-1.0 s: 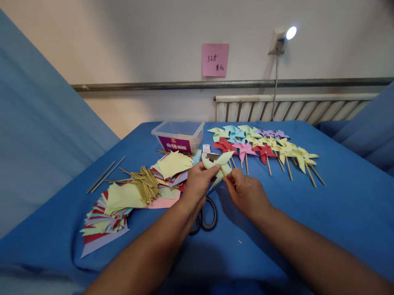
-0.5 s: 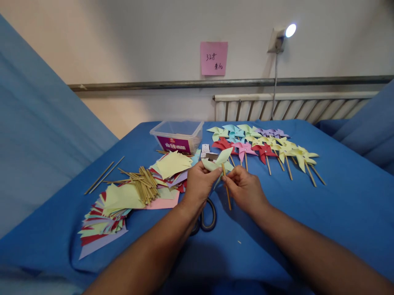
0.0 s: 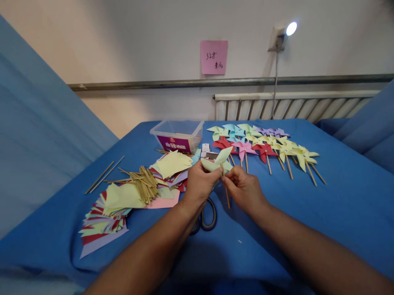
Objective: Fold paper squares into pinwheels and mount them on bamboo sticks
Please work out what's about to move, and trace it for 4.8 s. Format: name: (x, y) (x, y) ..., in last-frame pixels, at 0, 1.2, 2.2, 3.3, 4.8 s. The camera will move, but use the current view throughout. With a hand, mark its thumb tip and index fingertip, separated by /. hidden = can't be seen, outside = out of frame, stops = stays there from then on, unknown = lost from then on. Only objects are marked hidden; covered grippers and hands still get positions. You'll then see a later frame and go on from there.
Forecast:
right hand: (223, 179)/(227, 182) (225, 179)/(218, 170) (225, 178)/(218, 168) (225, 176)/(221, 167) (222, 176)/(221, 177)

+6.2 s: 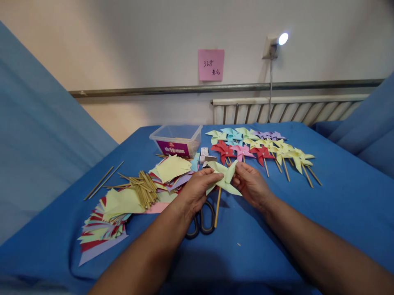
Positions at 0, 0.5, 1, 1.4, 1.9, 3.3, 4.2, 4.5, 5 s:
pale green paper pinwheel on a bamboo stick: (224, 179) (225, 181) (226, 182) (225, 183) (221, 176) (216, 173) (225, 178) (226, 177) (228, 175)
left hand: (227, 175)/(225, 173) (228, 176)/(227, 176) (229, 177)/(229, 177) (229, 178)/(230, 174) (222, 172)/(219, 172) (221, 169)/(220, 166) (230, 179)/(229, 171) (231, 180)/(229, 175) (229, 177)/(223, 179)
right hand: (236, 164)/(231, 167) (239, 166)/(231, 166) (243, 163)/(235, 167) (240, 165)/(239, 168) (240, 164)/(237, 160) (233, 167)/(234, 164) (228, 172)/(226, 175) (226, 177)/(224, 171) (228, 173)/(226, 169)

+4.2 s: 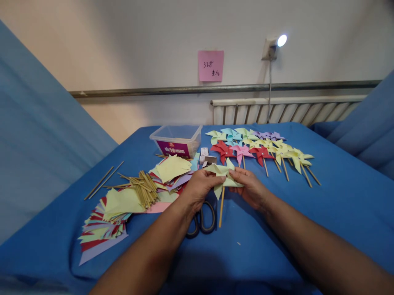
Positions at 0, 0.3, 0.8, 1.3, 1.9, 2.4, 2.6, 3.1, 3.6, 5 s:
pale green paper pinwheel on a bamboo stick: (225, 177) (226, 176) (227, 175) (229, 171) (229, 172) (230, 171) (229, 171) (229, 171) (229, 171) (224, 176)
left hand: (230, 178)/(229, 170) (231, 180)/(229, 174) (229, 176)/(223, 179) (226, 172)/(226, 175) (228, 173)/(226, 176) (227, 171)/(227, 175) (226, 170)/(227, 174) (224, 167)/(228, 174) (227, 171)/(229, 174) (225, 175)/(223, 173)
right hand: (228, 172)/(226, 175) (226, 176)/(224, 171) (228, 172)/(226, 168) (230, 170)/(229, 164) (230, 170)/(229, 165) (232, 170)/(230, 164) (231, 169)/(230, 164) (230, 170)/(230, 164) (230, 171)/(230, 165) (239, 163)/(233, 163)

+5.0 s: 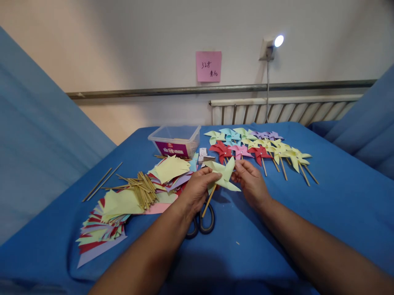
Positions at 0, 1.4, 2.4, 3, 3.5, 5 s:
pale green paper pinwheel on a bamboo stick: (223, 176) (211, 168) (221, 158) (222, 161) (232, 158) (232, 163)
left hand: (224, 175)/(222, 173) (213, 166)/(207, 168) (211, 162)/(207, 162) (214, 164)/(208, 165) (215, 166)/(211, 163) (201, 159)/(199, 156)
right hand: (237, 163)/(231, 163) (208, 204)/(207, 197) (208, 191)/(213, 194) (209, 188)/(215, 191) (232, 174)/(234, 180) (233, 175)/(237, 180)

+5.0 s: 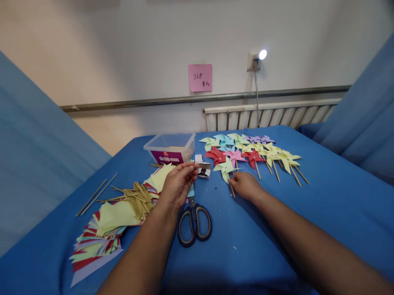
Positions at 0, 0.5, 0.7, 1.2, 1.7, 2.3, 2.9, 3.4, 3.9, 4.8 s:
pale yellow paper square with diagonal slits: (161, 176) (161, 176) (174, 174) (173, 174) (168, 155) (223, 167) (221, 174) (217, 174) (213, 181) (205, 179)
left hand: (196, 167)/(194, 164) (177, 171)/(170, 167) (183, 183)/(174, 174) (166, 177)/(167, 168) (164, 161)/(161, 155) (206, 171)/(199, 159) (212, 175)/(206, 182) (209, 172)/(211, 173) (213, 177)/(213, 171) (208, 173)/(206, 168)
right hand: (229, 180)/(233, 185) (215, 192)/(221, 199) (213, 199)/(216, 204) (212, 202)/(214, 206) (209, 192)/(210, 201) (227, 169)/(222, 167) (223, 173)/(219, 173) (224, 172)/(220, 179) (219, 177)/(223, 183) (218, 190)/(213, 187)

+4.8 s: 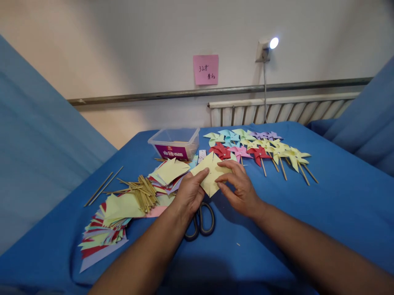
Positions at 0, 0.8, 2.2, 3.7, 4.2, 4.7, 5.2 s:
pale yellow paper square with diagonal slits: (211, 174) (213, 173) (215, 173) (221, 178) (220, 179) (212, 173) (214, 174)
left hand: (212, 169)/(210, 163) (218, 172)/(218, 166) (221, 178)/(218, 166) (225, 182)/(227, 178) (223, 181)/(224, 182) (214, 174)/(215, 165) (220, 178)/(219, 176)
right hand: (222, 185)/(217, 183) (223, 180)/(225, 185) (223, 179)/(224, 179) (223, 176)/(227, 173) (222, 177)/(226, 173) (219, 191)/(215, 187) (224, 181)/(226, 185)

